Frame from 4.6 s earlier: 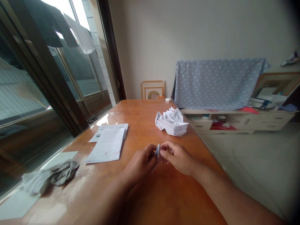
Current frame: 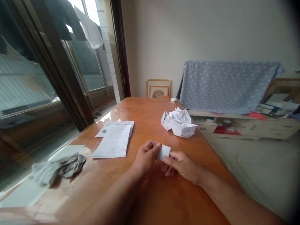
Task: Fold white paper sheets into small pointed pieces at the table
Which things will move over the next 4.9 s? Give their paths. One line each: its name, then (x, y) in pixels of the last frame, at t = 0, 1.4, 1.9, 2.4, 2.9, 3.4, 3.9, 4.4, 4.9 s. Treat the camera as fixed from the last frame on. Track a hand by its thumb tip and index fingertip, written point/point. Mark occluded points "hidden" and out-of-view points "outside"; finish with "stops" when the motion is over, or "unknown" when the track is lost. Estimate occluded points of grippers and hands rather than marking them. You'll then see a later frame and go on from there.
small folded white paper boat: (164, 153) (168, 163) (167, 151) (170, 148) (169, 146) (169, 149) (172, 151) (167, 150) (169, 156)
left hand: (162, 144)/(159, 150) (168, 150)/(165, 156) (163, 146)/(160, 152) (165, 149)/(162, 153) (165, 150)/(164, 155) (170, 154)/(167, 159) (174, 157)/(172, 163) (171, 154)/(169, 157) (170, 152)/(166, 158)
right hand: (165, 157)/(164, 164) (169, 152)/(173, 162) (170, 151)/(168, 158) (170, 151)/(169, 158) (171, 152)/(172, 160) (173, 147)/(174, 156) (175, 145)/(172, 152) (171, 152)/(172, 159) (172, 150)/(173, 159)

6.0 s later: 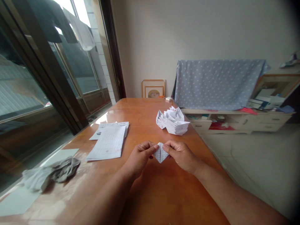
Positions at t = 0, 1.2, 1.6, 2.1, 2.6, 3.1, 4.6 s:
small folded white paper boat: (161, 153) (158, 140) (155, 141) (156, 147) (154, 149) (158, 147) (160, 151)
left hand: (158, 146)/(158, 152) (150, 139)/(148, 139) (156, 142)/(154, 138) (158, 145)/(156, 147) (156, 147)/(152, 149) (153, 141)/(148, 136) (160, 150)/(159, 154)
right hand: (164, 147)/(164, 152) (172, 137)/(171, 139) (170, 139)/(169, 141) (163, 146)/(164, 143) (160, 157)/(156, 150) (165, 148)/(160, 145) (163, 149)/(162, 151)

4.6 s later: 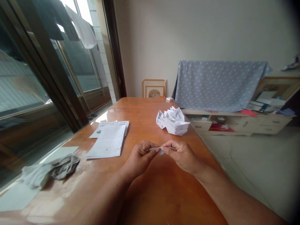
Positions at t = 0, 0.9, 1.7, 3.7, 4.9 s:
small folded white paper boat: (160, 151) (161, 147) (161, 152) (160, 142) (163, 151)
left hand: (160, 149)/(159, 153) (158, 146)/(160, 150) (160, 150)/(163, 154) (159, 143)/(155, 147) (164, 143)/(160, 147)
right hand: (163, 149)/(162, 150) (168, 145)/(164, 148) (165, 149)/(165, 155) (175, 133)/(167, 142) (165, 151)/(166, 156)

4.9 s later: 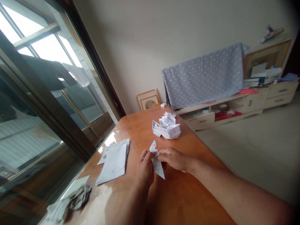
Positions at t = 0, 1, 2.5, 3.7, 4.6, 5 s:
small folded white paper boat: (156, 160) (155, 153) (159, 154) stops
right hand: (157, 159)/(159, 164) (157, 155)/(157, 160) (164, 153)/(162, 154) (162, 155)/(160, 154) (161, 152)/(161, 155) (163, 149)/(162, 148)

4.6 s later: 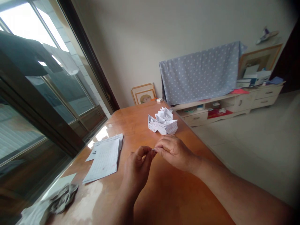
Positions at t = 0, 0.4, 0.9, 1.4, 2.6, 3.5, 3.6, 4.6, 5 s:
small folded white paper boat: (154, 151) (154, 151) (154, 150) (153, 143) (156, 150) (156, 156) (156, 157) (142, 161) (144, 158)
left hand: (154, 153)/(153, 155) (152, 154)/(152, 157) (149, 152)/(149, 156) (145, 148)/(143, 150) (151, 153)/(152, 155) (155, 155)/(153, 159) (154, 155)/(153, 158) (143, 147)/(142, 153) (139, 146)/(141, 149)
right hand: (158, 149)/(158, 153) (160, 147)/(158, 145) (161, 143)/(161, 147) (162, 139)/(162, 142) (159, 151)/(155, 150) (159, 152)/(160, 155) (160, 151)/(160, 154) (164, 141)/(164, 145) (153, 155)/(154, 160)

